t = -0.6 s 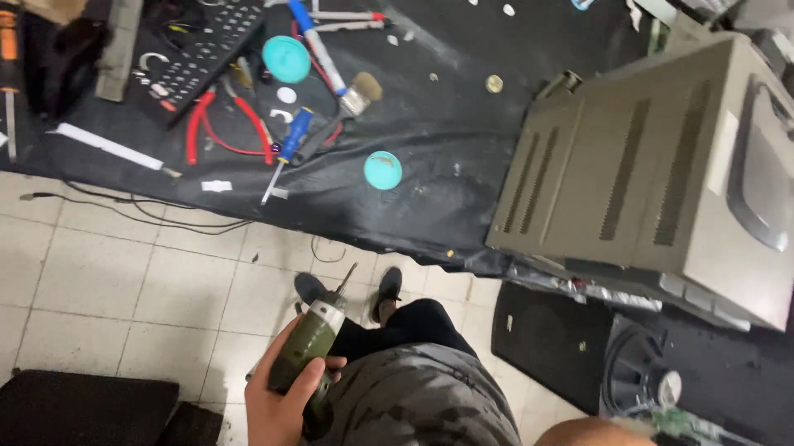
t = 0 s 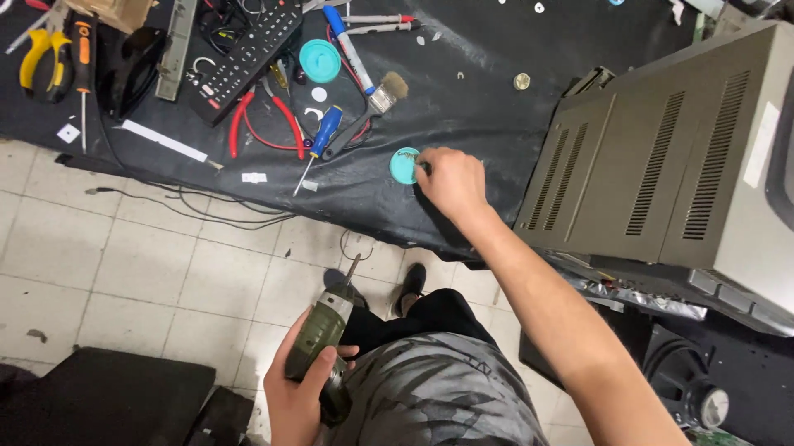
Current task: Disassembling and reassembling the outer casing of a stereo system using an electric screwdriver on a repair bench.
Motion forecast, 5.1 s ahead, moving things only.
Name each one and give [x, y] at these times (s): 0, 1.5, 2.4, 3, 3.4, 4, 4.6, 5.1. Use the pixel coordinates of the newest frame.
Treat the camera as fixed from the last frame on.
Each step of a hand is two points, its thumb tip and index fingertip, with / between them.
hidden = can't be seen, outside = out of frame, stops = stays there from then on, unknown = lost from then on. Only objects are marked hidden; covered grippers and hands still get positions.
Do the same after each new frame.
green electric screwdriver: [318, 337] [524, 376] [555, 420] [644, 399] [648, 382] [654, 376] stops
small metal screw: hidden [560, 298] [577, 321] [645, 288] [655, 273] [646, 266] [641, 262] [640, 262]
left hand: [332, 342]/[315, 308] [544, 403]/[510, 346] outside/[542, 391] [642, 413]/[633, 395] [642, 394]/[642, 373] [651, 390]/[646, 366] [657, 392]/[641, 359] [654, 389]/[639, 357]
right hand: [423, 167]/[424, 169] [567, 304]/[544, 303] [585, 323]/[569, 325] [653, 298]/[643, 291] [657, 291]/[649, 288] [650, 286]/[635, 279] [642, 287]/[626, 275] [634, 286]/[609, 272]

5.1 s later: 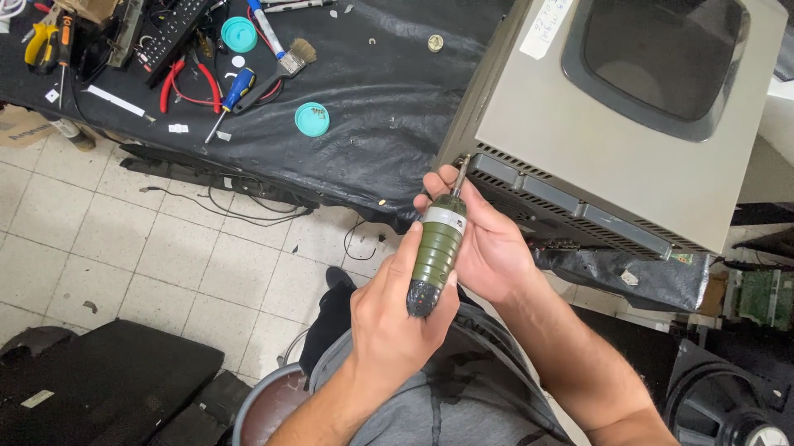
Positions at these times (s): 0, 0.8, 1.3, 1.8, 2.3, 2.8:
green electric screwdriver: [438, 249] [422, 242] [386, 281] [239, 232] [182, 152] [165, 115]
left hand: [447, 274]/[412, 227] [439, 269]/[409, 224] [401, 306]/[381, 263] [243, 240]/[241, 221] [182, 158]/[194, 145] [166, 121]/[177, 107]
right hand: [468, 186]/[442, 172] [462, 190]/[438, 175] [424, 225]/[398, 215] [331, 153]/[334, 147] [306, 111]/[314, 106] [312, 112]/[313, 127]

